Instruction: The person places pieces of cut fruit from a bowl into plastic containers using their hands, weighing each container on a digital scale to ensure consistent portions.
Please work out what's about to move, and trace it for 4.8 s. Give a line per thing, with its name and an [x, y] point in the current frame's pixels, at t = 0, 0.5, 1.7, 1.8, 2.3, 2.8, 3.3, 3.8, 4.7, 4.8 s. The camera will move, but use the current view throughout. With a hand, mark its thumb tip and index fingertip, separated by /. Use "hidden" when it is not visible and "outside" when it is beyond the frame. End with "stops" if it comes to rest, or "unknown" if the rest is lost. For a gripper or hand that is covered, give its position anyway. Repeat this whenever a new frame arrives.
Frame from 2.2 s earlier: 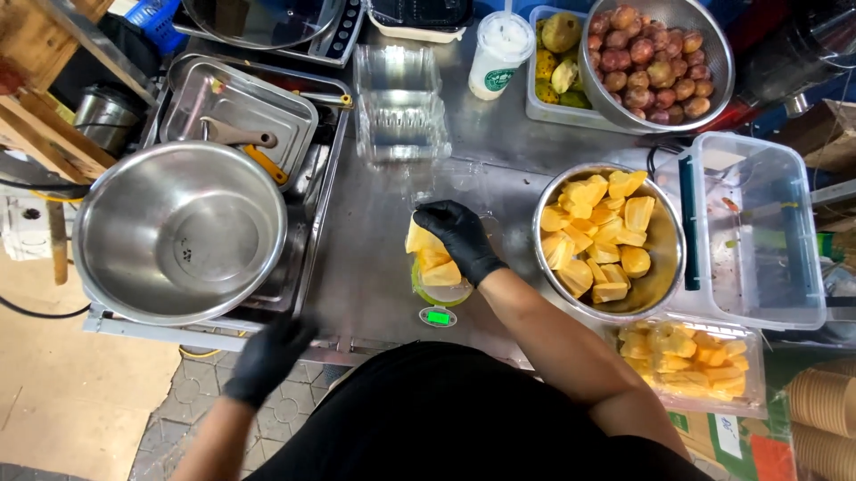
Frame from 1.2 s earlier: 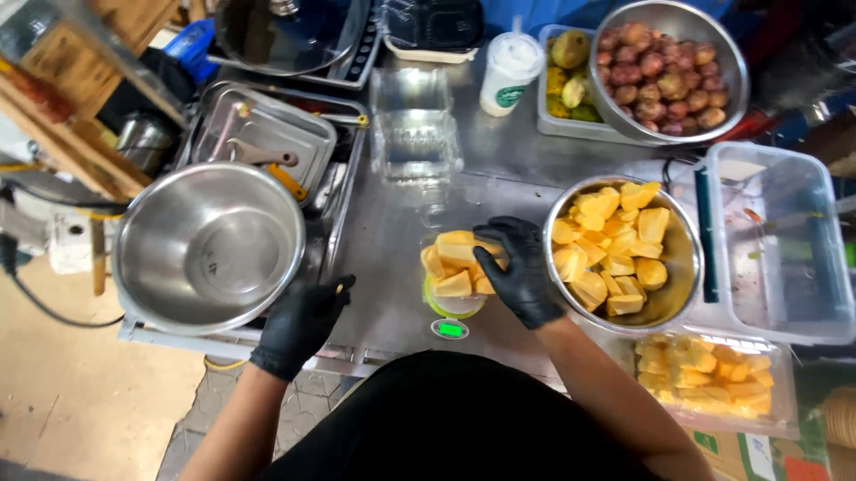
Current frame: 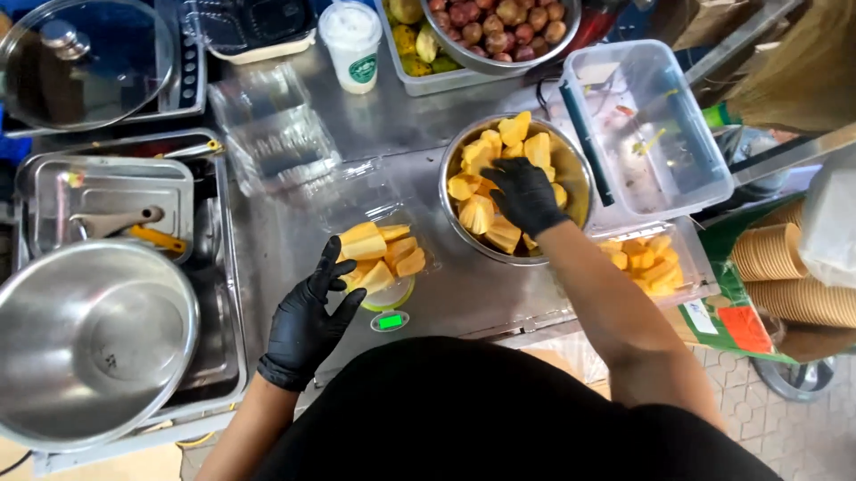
small yellow jackfruit piece: hidden [494, 144] [398, 211] [386, 216] stops
left hand: [363, 297]/[329, 234] [324, 305]/[293, 250] [311, 299]/[292, 260] [314, 303]/[297, 268] [382, 293]/[343, 230] [369, 299]/[324, 234] [319, 270]/[284, 245] [308, 274]/[290, 254] [319, 299]/[284, 270] [344, 302]/[307, 267]
right hand: [494, 193]/[488, 170] [491, 165]/[496, 129] [394, 219]/[396, 199] [392, 223]/[390, 205] [388, 245]/[379, 214] [519, 135]/[537, 119] [490, 175]/[495, 149] [413, 273]/[399, 247] [398, 281]/[391, 246] [399, 277]/[394, 238]

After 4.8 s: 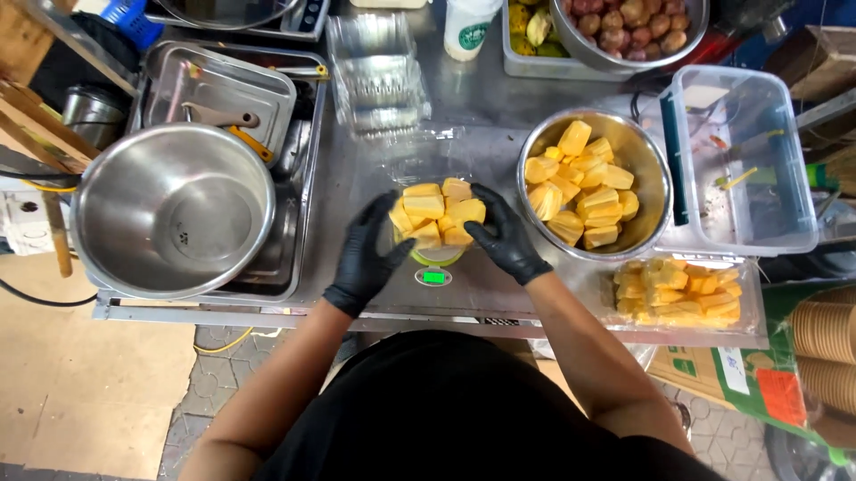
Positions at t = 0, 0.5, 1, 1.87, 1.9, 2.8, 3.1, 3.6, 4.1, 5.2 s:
small yellow jackfruit piece: hidden hidden hidden hidden hidden hidden hidden hidden [568, 165] [432, 213]
left hand: [408, 237]/[386, 192] [457, 242]/[455, 202] [449, 231]/[444, 205] [390, 198]/[382, 180] [399, 205]/[392, 183] [431, 235]/[427, 224] [433, 234]/[426, 222] [354, 223]/[350, 219] [352, 223]/[354, 218] [359, 221]/[365, 214]
right hand: [462, 232]/[468, 195] [456, 243]/[468, 201] [463, 224]/[474, 188] [481, 242]/[487, 208] [482, 241]/[489, 209] [460, 236]/[466, 215] [459, 237]/[461, 215] [598, 176]/[600, 164] [565, 177]/[566, 154] [485, 206]/[480, 189]

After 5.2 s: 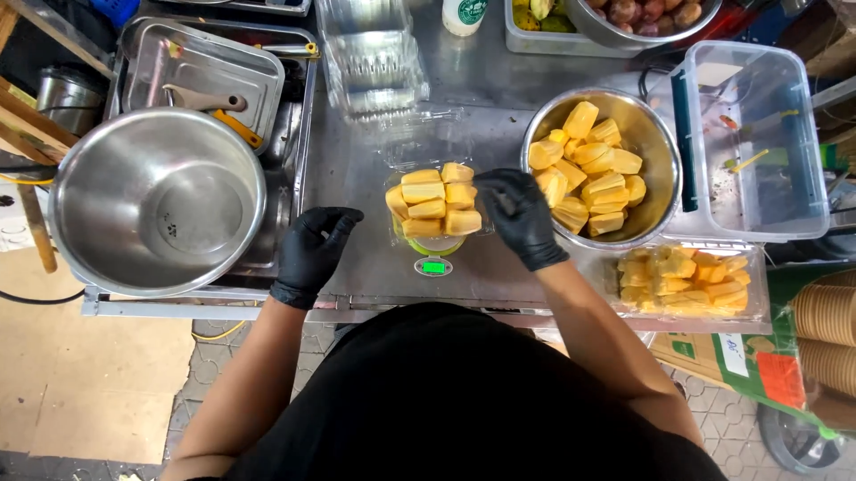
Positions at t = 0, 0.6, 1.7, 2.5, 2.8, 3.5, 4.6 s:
clear plastic clamshell container: [435, 202] [435, 202] [448, 198] [537, 266] [589, 279] stops
clear plastic clamshell container: hidden hidden hidden hidden hidden [395, 64] outside
left hand: [353, 221]/[359, 213] [353, 154]/[360, 151] [409, 215]/[406, 241] [467, 278]/[471, 268] [526, 302]/[531, 296] [395, 106]/[394, 81] [368, 43]/[368, 27]
right hand: [484, 200]/[478, 183] [506, 225]/[508, 208] [508, 228]/[487, 231] [548, 313]/[545, 318] [621, 322]/[614, 318] [570, 333]/[564, 315] [604, 208]/[604, 197]

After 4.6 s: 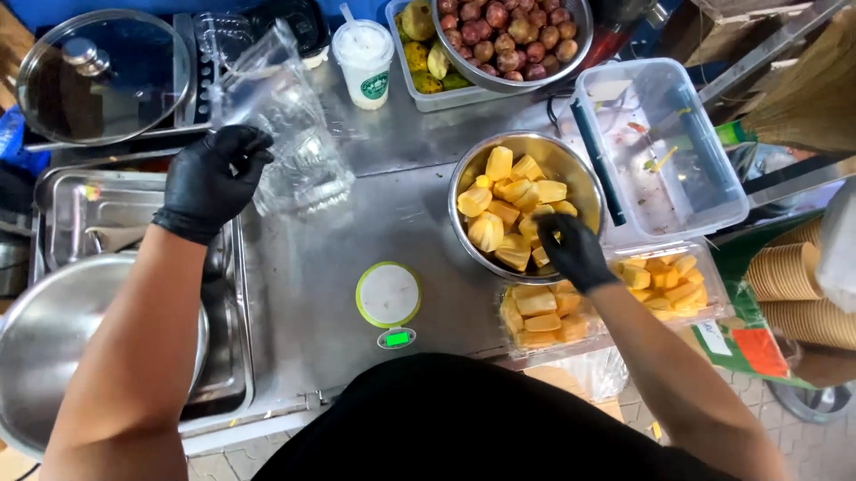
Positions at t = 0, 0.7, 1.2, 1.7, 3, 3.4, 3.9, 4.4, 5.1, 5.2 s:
clear plastic clamshell container: [267, 104] [252, 114] [387, 283] [383, 287] [400, 281] [408, 284] stops
yellow jackfruit piece: [546, 214] [525, 178] [395, 283] [357, 298] [346, 295] stops
pale yellow jackfruit piece: hidden hidden [482, 227] [482, 227] [482, 227] [482, 224] [481, 221] [436, 264] [380, 312] [373, 303]
left hand: [268, 156]/[264, 141] [257, 161]/[259, 149] [397, 342]/[407, 327] [399, 339]/[413, 329] [375, 282]/[351, 255] [373, 283]/[353, 256] [382, 293]/[352, 252] [376, 282]/[370, 260] stops
right hand: [540, 234]/[537, 223] [524, 195]/[526, 168] [409, 282]/[408, 259] [391, 281]/[387, 265] [410, 300]/[403, 262] [451, 235]/[453, 219] [484, 237]/[490, 210] [449, 269]/[441, 236] [394, 322]/[383, 297] [408, 305]/[396, 281]

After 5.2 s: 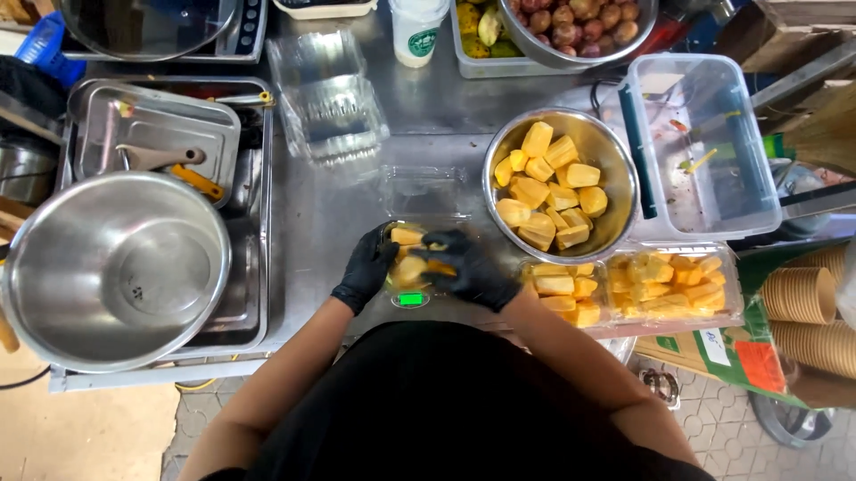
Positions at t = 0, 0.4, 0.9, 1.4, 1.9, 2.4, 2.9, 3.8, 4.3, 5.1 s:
clear plastic clamshell container: [431, 257] [428, 255] [429, 256] [426, 253] [413, 238] [420, 241] [415, 241] [411, 240] [398, 248] [398, 248]
orange-yellow jackfruit piece: [514, 211] [508, 207] [456, 276] [446, 268] [430, 258] stops
left hand: [396, 244]/[392, 224] [416, 273]/[373, 213] [413, 275]/[378, 213] [410, 273]/[385, 220] [383, 254]/[362, 216] [386, 259]/[357, 216] [400, 267]/[360, 219] [398, 267]/[366, 224] [311, 281]/[275, 250] [199, 397]/[176, 366]
right hand: [430, 273]/[422, 247] [505, 209]/[500, 206] [457, 291]/[458, 270] [447, 280]/[454, 256] [506, 186]/[510, 172] [508, 178]/[514, 173] [498, 177]/[506, 174] [498, 190]/[504, 181] [490, 189]/[484, 171] unknown

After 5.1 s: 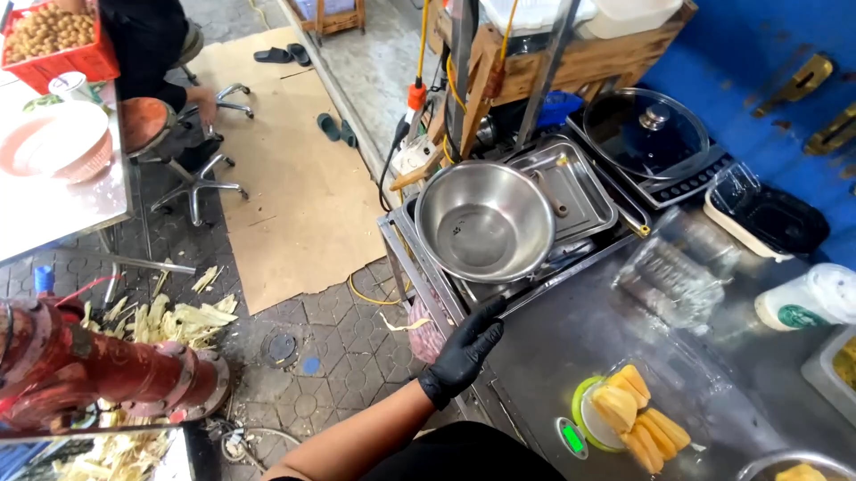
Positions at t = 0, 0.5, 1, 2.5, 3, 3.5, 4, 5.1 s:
tapered yellow jackfruit piece: hidden hidden [657, 403] [680, 425] [686, 427] [686, 427] hidden hidden
yellow jackfruit piece: hidden hidden hidden outside outside outside [717, 450] [664, 390]
left hand: [498, 332]/[502, 304] [525, 325]/[530, 296] [566, 338]/[572, 312] [583, 352]/[600, 337] [584, 352]/[601, 338] [580, 350]/[597, 335] outside/[683, 445] [627, 402]/[646, 368]

